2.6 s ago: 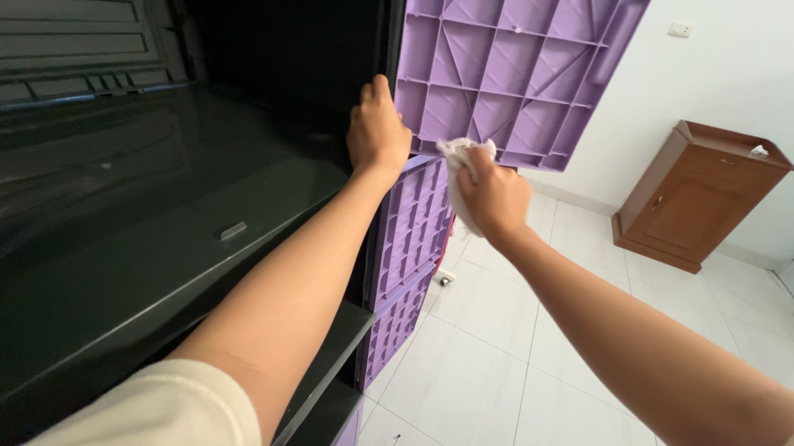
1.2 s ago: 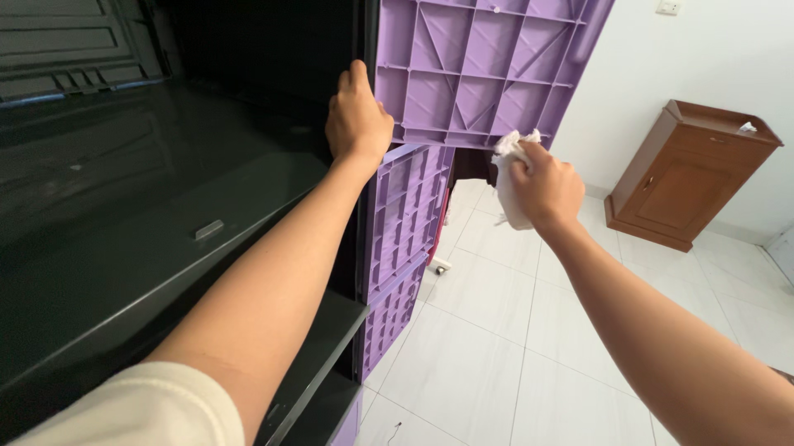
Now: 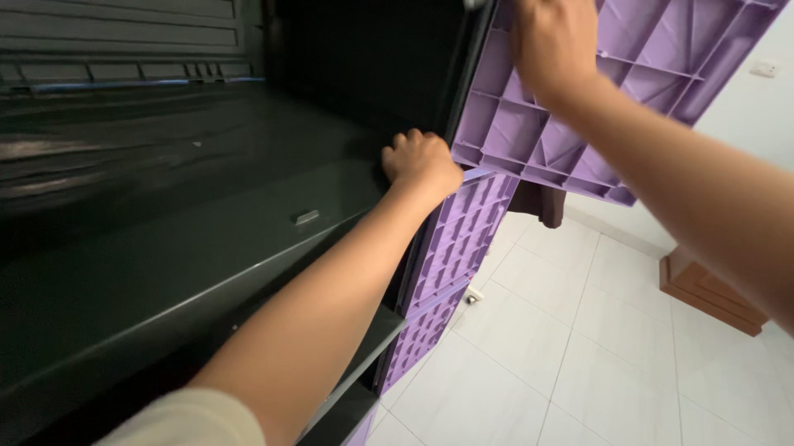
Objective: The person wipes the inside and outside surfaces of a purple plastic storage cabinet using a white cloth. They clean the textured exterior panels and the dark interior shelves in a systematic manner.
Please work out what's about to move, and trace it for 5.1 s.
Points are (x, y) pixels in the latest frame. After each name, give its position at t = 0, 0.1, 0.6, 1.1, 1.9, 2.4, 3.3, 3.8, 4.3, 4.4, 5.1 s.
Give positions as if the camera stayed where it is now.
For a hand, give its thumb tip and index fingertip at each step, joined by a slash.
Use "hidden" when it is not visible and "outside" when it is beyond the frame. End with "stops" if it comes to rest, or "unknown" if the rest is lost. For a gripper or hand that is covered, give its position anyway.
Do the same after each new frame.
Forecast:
white cloth: (492, 41) (482, 23) (410, 113) (390, 117) (349, 124) (381, 113) (324, 80) (357, 162) (361, 129) (303, 137) (290, 138)
left hand: (449, 171)/(424, 143) (442, 178)/(415, 152) (424, 188)/(378, 148) (369, 168)/(325, 121) (361, 100)/(315, 87) (361, 106)/(355, 134) (257, 62)/(290, 62) (301, 149)/(258, 137) (207, 210)/(145, 232) (205, 213)/(133, 223) (194, 199)/(98, 188)
right hand: (525, 36)/(512, 14) (510, 57)/(496, 32) (424, 135)/(414, 121) (363, 168)/(354, 159) (346, 80)/(342, 108) (389, 72)/(387, 86) (349, 115)/(327, 72) (402, 143)/(361, 125) (320, 158)/(305, 135) (270, 170)/(251, 155) (274, 166)/(252, 150)

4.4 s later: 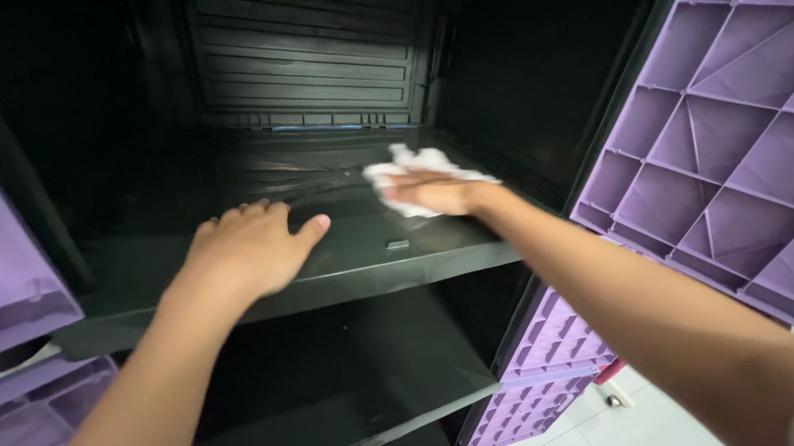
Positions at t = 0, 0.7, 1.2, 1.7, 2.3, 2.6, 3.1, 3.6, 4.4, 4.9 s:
white cloth: (419, 173) (414, 174) (349, 164) (194, 180) (337, 133) (418, 133) (435, 149) (491, 207) (409, 156) (386, 144)
left hand: (321, 219)/(281, 217) (312, 205)/(267, 189) (300, 195)/(231, 156) (327, 185)/(254, 153) (307, 189)/(228, 172) (310, 197)/(236, 173) (320, 227)/(264, 199) (316, 254)/(275, 233) (330, 266)/(288, 238) (331, 273)/(290, 248)
right hand: (383, 196)/(377, 183) (394, 195)/(383, 180) (341, 186)/(327, 168) (234, 210)/(202, 189) (332, 141)/(329, 120) (411, 148)/(407, 136) (422, 156)/(437, 135) (478, 215)/(488, 186) (393, 167)/(405, 145) (367, 150)/(373, 133)

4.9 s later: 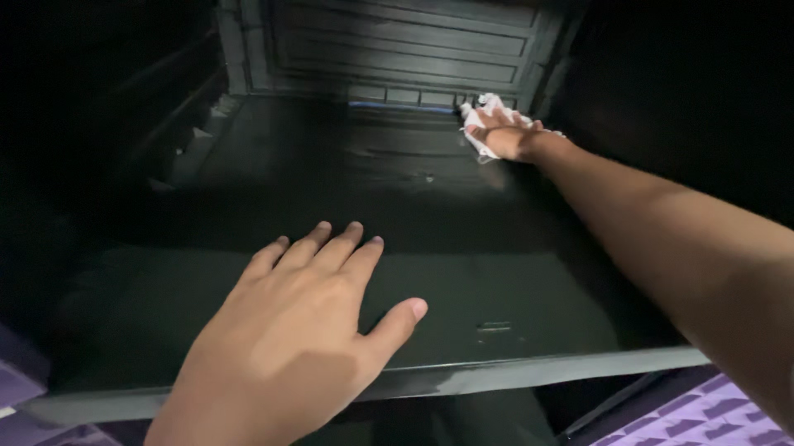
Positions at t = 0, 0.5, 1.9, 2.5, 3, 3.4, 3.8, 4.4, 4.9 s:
white cloth: (490, 124) (502, 213) (392, 184) (369, 239) (335, 97) (278, 198) (233, 150) (275, 86) (208, 216)
left hand: (404, 304)/(357, 251) (381, 298)/(341, 254) (422, 288)/(355, 223) (374, 257)/(313, 221) (367, 252)/(287, 202) (364, 223)/(299, 151) (357, 225)/(302, 171) (374, 210)/(310, 170) (362, 205)/(318, 138)
right hand: (466, 130)/(476, 108) (490, 244)/(467, 197) (386, 205)/(364, 167) (361, 261)/(326, 213) (316, 112)/(316, 86) (308, 248)/(275, 217) (273, 200)/(233, 181) (260, 98)/(260, 81) (290, 255)/(280, 230)

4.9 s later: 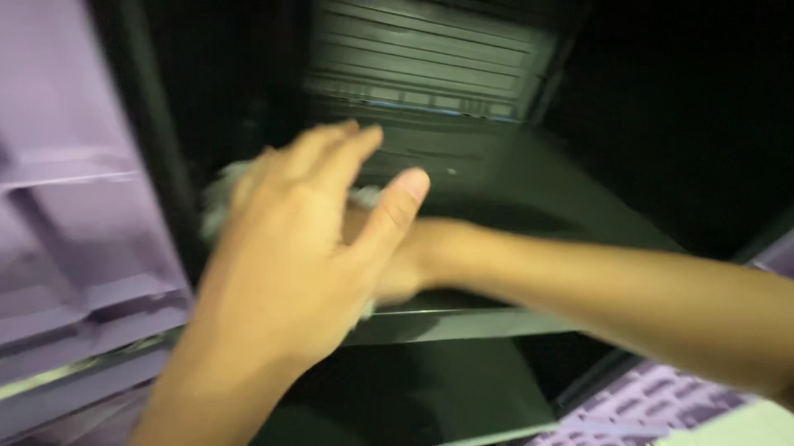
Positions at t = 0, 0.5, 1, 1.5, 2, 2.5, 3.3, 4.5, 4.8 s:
white cloth: (236, 198) (575, 230) (487, 305) (759, 293) (787, 321) outside outside outside outside
purple cabinet door with mirror: (779, 254) (779, 254) (779, 254) (779, 254) (779, 254) hidden hidden outside outside
left hand: (414, 188)/(366, 129) (485, 308)/(439, 241) (505, 296)/(433, 252) (537, 312)/(457, 252) outside/(721, 300) unknown
right hand: (314, 238)/(299, 215) (572, 251)/(551, 226) (431, 384)/(456, 312) (755, 320)/(749, 261) (777, 374)/outside outside outside outside outside

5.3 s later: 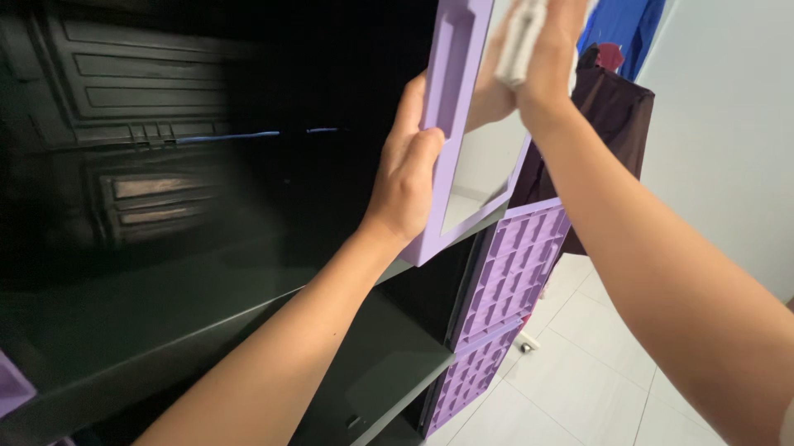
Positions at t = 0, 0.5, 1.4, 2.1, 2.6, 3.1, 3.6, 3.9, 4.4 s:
white cloth: (533, 37) (501, 186) (625, 191) (525, 189) (526, 189) (489, 195) (380, 236) (427, 214) (200, 302)
purple cabinet door with mirror: (478, 105) (597, 97) (598, 100) (547, 113) stops
left hand: (435, 134)/(448, 66) (644, 176)/(623, 111) (574, 206)/(590, 182) (474, 239)/(488, 210) (472, 253)/(483, 224) (392, 291)/(401, 252) (271, 362)/(255, 301) (204, 390)/(202, 319) (129, 444)/(94, 371)
right hand: (561, 4)/outside (563, 186)/(534, 180) (628, 195)/(624, 177) (513, 215)/(521, 190) (512, 213)/(515, 188) (490, 220)/(481, 190) (372, 275)/(370, 238) (425, 240)/(418, 209) (194, 371)/(175, 325)

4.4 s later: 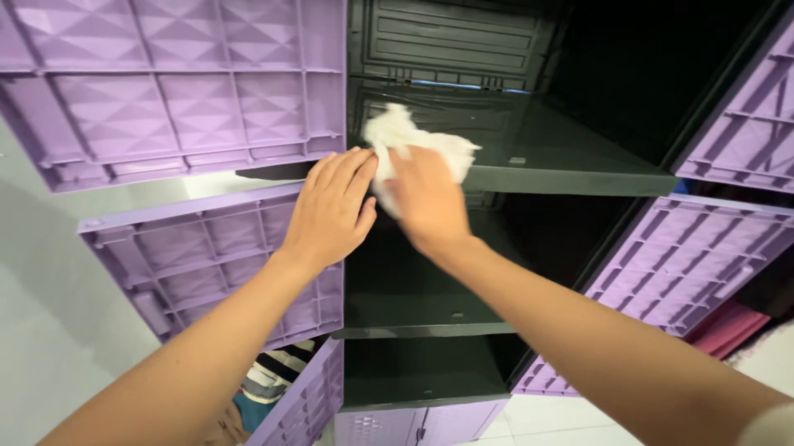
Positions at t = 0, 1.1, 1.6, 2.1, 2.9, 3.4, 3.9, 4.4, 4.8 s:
white cloth: (416, 149) (476, 151) (336, 193) (284, 190) (184, 278) (186, 283) (203, 288) (197, 324) (196, 297)
purple ribbed cabinet door: (217, 273) (217, 273) (260, 284) (247, 303) (259, 278) (270, 281) (265, 279) stops
left hand: (368, 200)/(372, 152) (283, 208)/(272, 160) (193, 227)/(176, 233) (82, 256)/(120, 253) (92, 238)/(146, 246) (108, 251)/(144, 267) (111, 259)/(135, 274) (110, 264)/(122, 275) (112, 260)/(123, 269)
right hand: (399, 188)/(402, 155) (461, 183)/(452, 148) (346, 219)/(320, 194) (268, 210)/(262, 188) (221, 307)/(191, 299) (188, 327)/(160, 303) (198, 300)/(188, 289) (193, 326)/(175, 308) (190, 277)/(187, 257)

